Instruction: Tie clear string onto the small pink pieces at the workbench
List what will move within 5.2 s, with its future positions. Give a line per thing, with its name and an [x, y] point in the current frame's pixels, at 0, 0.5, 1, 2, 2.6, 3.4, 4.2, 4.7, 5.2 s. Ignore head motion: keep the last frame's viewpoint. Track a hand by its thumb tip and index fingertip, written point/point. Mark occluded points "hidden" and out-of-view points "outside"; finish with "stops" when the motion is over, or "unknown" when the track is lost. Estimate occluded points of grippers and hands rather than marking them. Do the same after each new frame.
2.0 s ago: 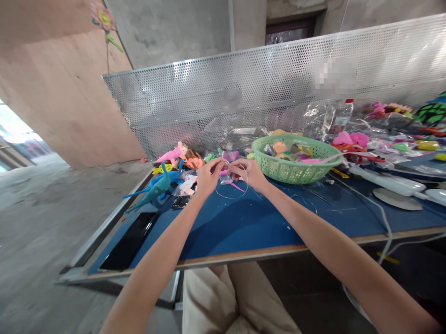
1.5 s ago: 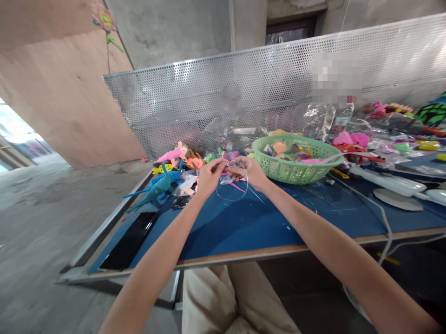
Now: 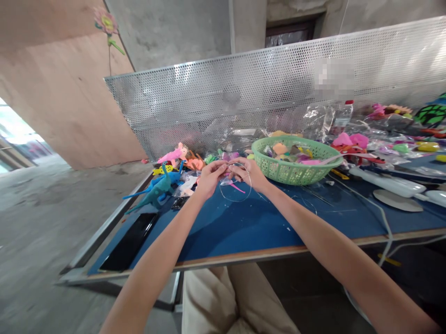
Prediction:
clear plastic string: [236, 200] [239, 203] [242, 201] [245, 201] [245, 201] [243, 201] [243, 205] stops
left hand: [228, 166]/[226, 164] [230, 168]/[227, 165] [235, 181]/[232, 164] [237, 178]/[233, 166] [237, 176]/[232, 165] [238, 176]/[234, 171] [229, 168]/[228, 170] [224, 164]/[224, 165] [221, 160]/[223, 166]

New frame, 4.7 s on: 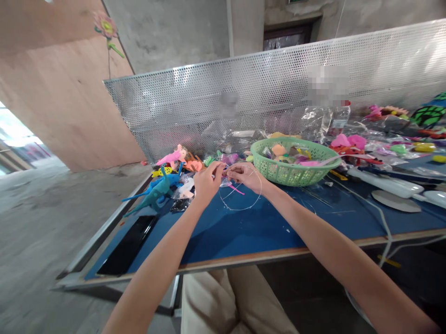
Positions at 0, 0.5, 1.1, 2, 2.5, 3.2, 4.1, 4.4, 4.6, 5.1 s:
clear plastic string: [241, 209] [240, 206] [233, 199] [231, 196] [231, 196] [223, 180] [226, 171] [227, 167] [231, 163] [237, 165]
left hand: [223, 166]/[223, 167] [220, 162]/[222, 168] [223, 163]/[225, 165] [222, 162]/[222, 167] [222, 161]/[221, 169] [212, 153]/[216, 160] [224, 173]/[223, 175] [223, 173]/[227, 168] [230, 175]/[232, 165] [234, 174]/[243, 197]
right hand: [225, 174]/[225, 174] [225, 171]/[226, 173] [226, 170]/[230, 172] [225, 173]/[227, 178] [224, 175]/[225, 179] [226, 174]/[226, 181] [228, 174]/[223, 172] [229, 171]/[226, 171] [235, 165]/[231, 165] [242, 159]/[240, 161]

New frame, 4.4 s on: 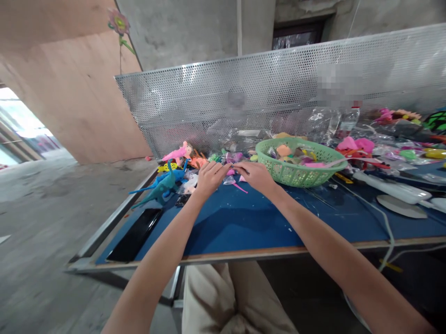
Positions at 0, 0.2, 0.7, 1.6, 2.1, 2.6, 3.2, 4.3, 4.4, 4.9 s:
clear plastic string: [232, 165] [236, 162] [242, 163] [235, 164] [228, 149] [227, 149] [226, 150] [222, 154] [222, 154] [221, 159]
left hand: [228, 171]/[232, 166] [235, 173]/[237, 163] [238, 172]/[247, 195] [223, 165]/[219, 166] [216, 162]/[218, 162] [214, 159]/[217, 159] [218, 156]/[222, 155] [230, 166]/[229, 165] [228, 165]/[228, 164] [225, 164]/[225, 164]
right hand: [234, 168]/[231, 168] [240, 163]/[237, 164] [248, 158]/[245, 159] [244, 163]/[243, 165] [241, 165]/[238, 167] [235, 168]/[236, 170] [234, 167]/[235, 171] [230, 171]/[228, 174] [230, 172]/[227, 175] [232, 177]/[226, 172]

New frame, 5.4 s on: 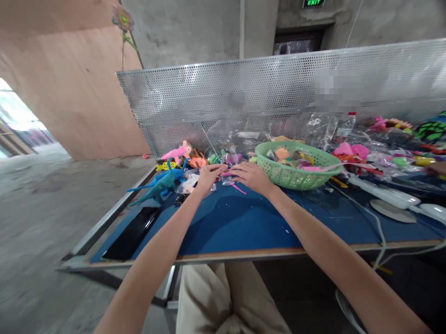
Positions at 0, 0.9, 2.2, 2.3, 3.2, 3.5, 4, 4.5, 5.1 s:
clear plastic string: [218, 158] [223, 156] [222, 156] [221, 156] [229, 168] [229, 168] [224, 161] [220, 174] [219, 170]
left hand: [228, 167]/[227, 167] [232, 169]/[231, 167] [230, 166]/[229, 167] [229, 166]/[228, 166] [229, 166]/[229, 165] [231, 165]/[229, 165] [225, 162]/[223, 161] [217, 159]/[218, 162] [216, 157]/[220, 161]

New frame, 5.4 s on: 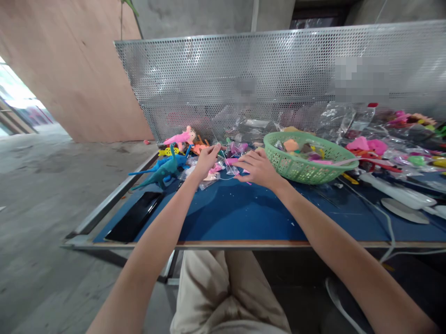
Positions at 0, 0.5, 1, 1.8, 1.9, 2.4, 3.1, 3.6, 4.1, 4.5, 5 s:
left hand: [222, 143]/[226, 150] [220, 148]/[221, 158] [221, 148]/[225, 155] [220, 144]/[224, 152] [220, 144]/[224, 153] [221, 146]/[224, 156] [223, 146]/[226, 155] [224, 145]/[226, 153] [221, 141]/[224, 151] [221, 140]/[224, 148] [216, 138]/[221, 147]
right hand: [235, 176]/[231, 165] [235, 177]/[230, 169] [234, 178]/[231, 168] [234, 175]/[233, 164] [234, 176]/[232, 166] [233, 177]/[232, 168] [234, 179]/[229, 171] [233, 180]/[230, 173] [232, 181]/[231, 178] [232, 176]/[233, 180] [236, 174]/[229, 173]

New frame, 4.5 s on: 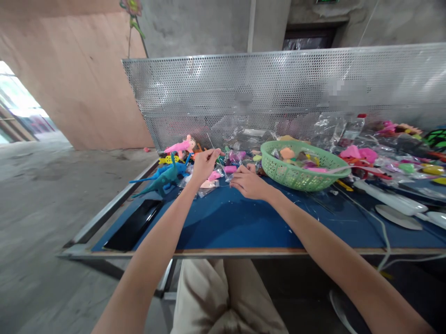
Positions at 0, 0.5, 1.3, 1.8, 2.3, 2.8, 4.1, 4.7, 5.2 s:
left hand: [220, 150]/[223, 157] [215, 148]/[220, 155] [212, 147]/[215, 153] [213, 147]/[217, 154] [213, 146]/[217, 154] [212, 147]/[217, 154] [214, 148]/[218, 151] [216, 148]/[220, 153] [211, 147]/[215, 150]
right hand: [231, 184]/[232, 188] [234, 181]/[227, 181] [231, 184]/[229, 179] [234, 179]/[230, 180] [233, 181]/[232, 180] [234, 180]/[230, 177] [238, 176]/[230, 175] [236, 176]/[233, 178] [239, 172]/[234, 173]

